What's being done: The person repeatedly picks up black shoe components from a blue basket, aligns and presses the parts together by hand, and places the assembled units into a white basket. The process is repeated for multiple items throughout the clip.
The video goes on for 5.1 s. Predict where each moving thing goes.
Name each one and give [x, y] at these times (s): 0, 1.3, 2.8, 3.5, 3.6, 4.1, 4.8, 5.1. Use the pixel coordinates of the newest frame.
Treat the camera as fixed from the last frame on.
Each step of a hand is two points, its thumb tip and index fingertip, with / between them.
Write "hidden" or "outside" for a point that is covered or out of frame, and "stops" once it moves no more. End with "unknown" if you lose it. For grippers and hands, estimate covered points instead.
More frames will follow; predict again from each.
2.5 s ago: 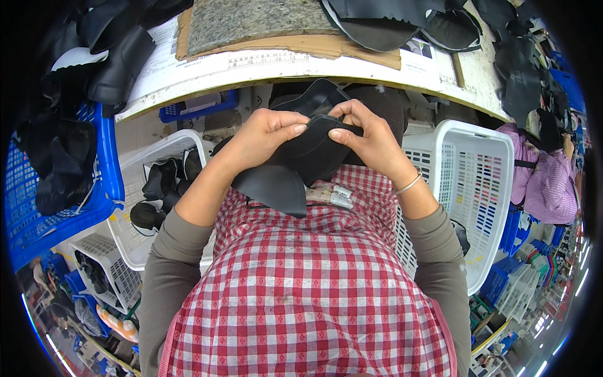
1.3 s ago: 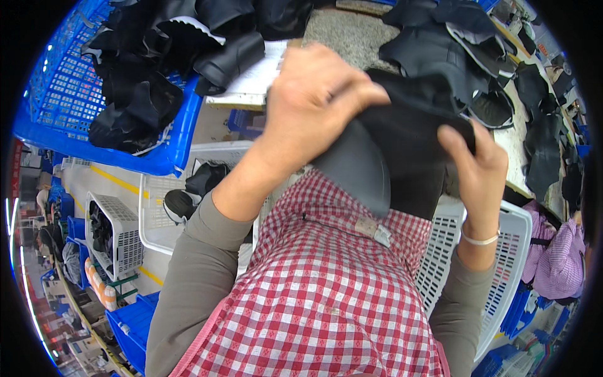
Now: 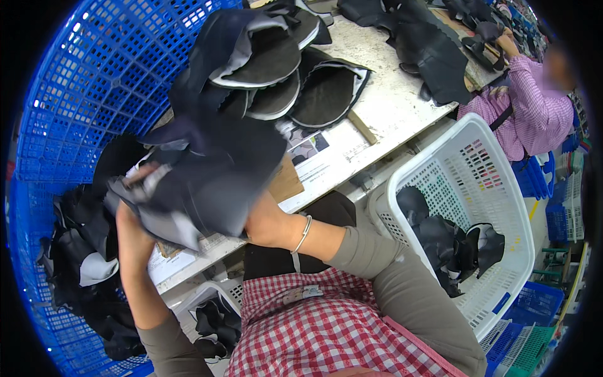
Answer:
black leather shoe upper: [203, 174] [230, 172] [214, 196] [224, 209] [224, 210] [214, 208] [213, 190] [213, 204]
left hand: [167, 214]/[150, 176] [223, 229]/[220, 220] [178, 226]/[174, 217] [213, 255]/[213, 242] [217, 258]/[215, 246] [207, 261]/[204, 251] [255, 272]/[260, 257] [248, 251]/[257, 241]
right hand: [225, 217]/[214, 193] [290, 197]/[274, 211] [291, 341]/[286, 327] [251, 233]/[241, 230] [252, 238]/[242, 234] [261, 249]/[239, 245] [244, 185]/[244, 185] [260, 200]/[241, 201]

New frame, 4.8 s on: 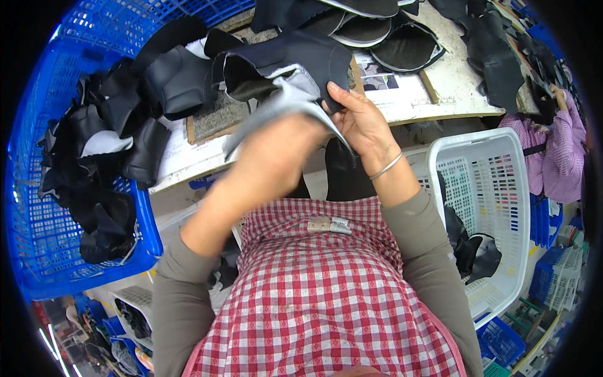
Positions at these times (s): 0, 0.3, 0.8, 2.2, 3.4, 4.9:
black leather shoe upper: [287, 80] [277, 96] [268, 87] [291, 158] [305, 186] [287, 212]
left hand: [319, 166]/[333, 148] [311, 147]/[328, 136] [290, 152]/[307, 142] [240, 182]/[255, 196] [308, 213]/[315, 202] [275, 198]/[280, 199]
right hand: [331, 81]/[327, 83] [337, 103]/[318, 97] [308, 76]/[296, 82] [322, 201]/[323, 198] [323, 209]/[334, 204] [301, 212]/[317, 201]

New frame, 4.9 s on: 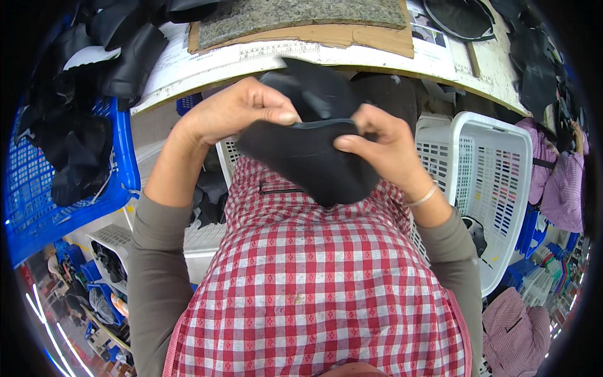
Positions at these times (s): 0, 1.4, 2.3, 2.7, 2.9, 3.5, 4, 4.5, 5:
black leather shoe upper: [311, 141] [337, 139] [330, 137] [329, 138] [328, 138] [340, 145] [352, 139] [359, 144] [353, 133]
left hand: [301, 120]/[303, 125] [316, 132]/[303, 81] [318, 141]/[287, 97] [316, 140]/[287, 100] [315, 140]/[290, 104] [304, 139]/[295, 123] [298, 142]/[288, 128] [305, 137]/[289, 127] [305, 143]/[295, 135]
right hand: [328, 144]/[349, 135] [339, 140]/[350, 129] [334, 110]/[321, 104] [338, 119]/[316, 109] [337, 121]/[315, 111] [324, 153]/[320, 146] [330, 148]/[322, 139] [330, 130]/[326, 129] [323, 132]/[332, 125]

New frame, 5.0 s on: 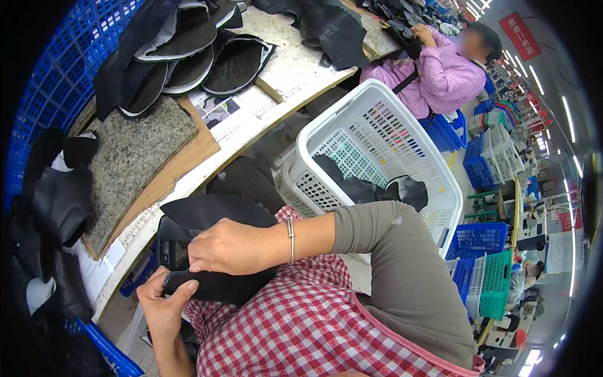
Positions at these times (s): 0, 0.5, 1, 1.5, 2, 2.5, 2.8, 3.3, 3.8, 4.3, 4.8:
black leather shoe upper: [217, 253] [210, 259] [206, 268] [210, 265] [227, 257] [218, 253] [221, 254] [212, 262] [207, 262] [168, 295] [201, 281]
left hand: [196, 284]/[188, 283] [189, 270]/[181, 266] [185, 265]/[180, 260] [181, 263]/[179, 250] [196, 272]/[189, 268] [201, 265]/[194, 264] [193, 264]/[188, 260] [195, 263]/[193, 257] [169, 265]/[171, 261] [156, 248]/[167, 237] [182, 273]/[165, 243]
right hand: [196, 274]/[200, 261] [208, 263]/[214, 248] [200, 262]/[209, 244] [208, 269]/[218, 248] [204, 260]/[209, 259] [205, 254]/[206, 245] [197, 254]/[200, 248] [205, 268]/[213, 257] [212, 256]/[218, 243] [191, 258]/[165, 225] [230, 249]/[196, 218]

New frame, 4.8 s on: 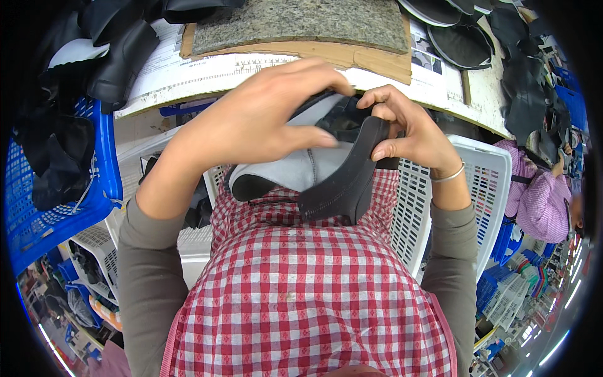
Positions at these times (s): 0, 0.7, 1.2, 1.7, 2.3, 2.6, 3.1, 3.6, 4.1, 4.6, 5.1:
black leather shoe upper: [316, 160] [318, 134] [296, 137] [307, 138] [333, 121] [364, 123] [315, 128] [322, 132] [316, 147] [314, 150] [316, 152]
left hand: [312, 137]/[330, 97] [236, 94]/[249, 75] [277, 171]/[285, 161] [294, 182]/[302, 177] [309, 106]/[308, 76] [351, 111]/[338, 102] [292, 170]/[302, 166] [296, 154]/[306, 147] [322, 132]/[325, 130] [313, 143]/[322, 134] [313, 144]/[320, 138]
right hand: [370, 161]/[361, 108] [380, 170]/[389, 152] [377, 202]/[376, 193] [367, 187]/[367, 169] [346, 152]/[349, 142] [329, 142]/[325, 139] [332, 138]/[330, 128] [335, 145]/[332, 131] [341, 154]/[342, 146] [337, 150]/[348, 136] [336, 150]/[345, 137]

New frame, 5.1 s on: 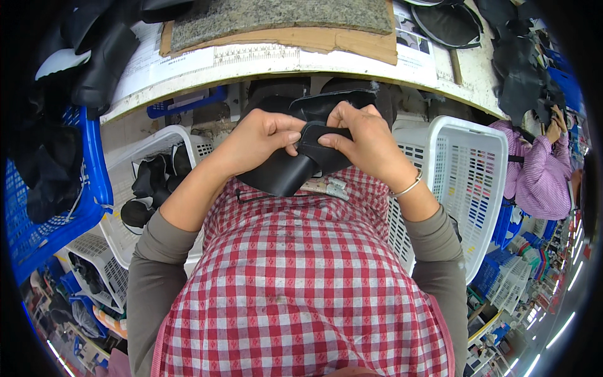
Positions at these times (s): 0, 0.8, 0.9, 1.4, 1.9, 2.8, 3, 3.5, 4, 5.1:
black leather shoe upper: [303, 146] [308, 147] [311, 148] [318, 155] [316, 154] [331, 160] [330, 159] outside hidden hidden
left hand: [300, 138]/[307, 131] [311, 155]/[316, 144] [311, 153]/[314, 143] [314, 158]/[319, 146] [333, 124]/[343, 119] [332, 162]/[331, 157] [317, 159]/[317, 148] [335, 71]/outside unknown
right hand: [325, 143]/[335, 129] [338, 150]/[341, 128] [337, 150]/[342, 129] [353, 147]/[362, 122] [356, 140]/[371, 125] [374, 147]/[378, 151] [367, 149]/[371, 149] [348, 36]/[339, 26] [433, 19]/[424, 1] [341, 13]/[334, 8]

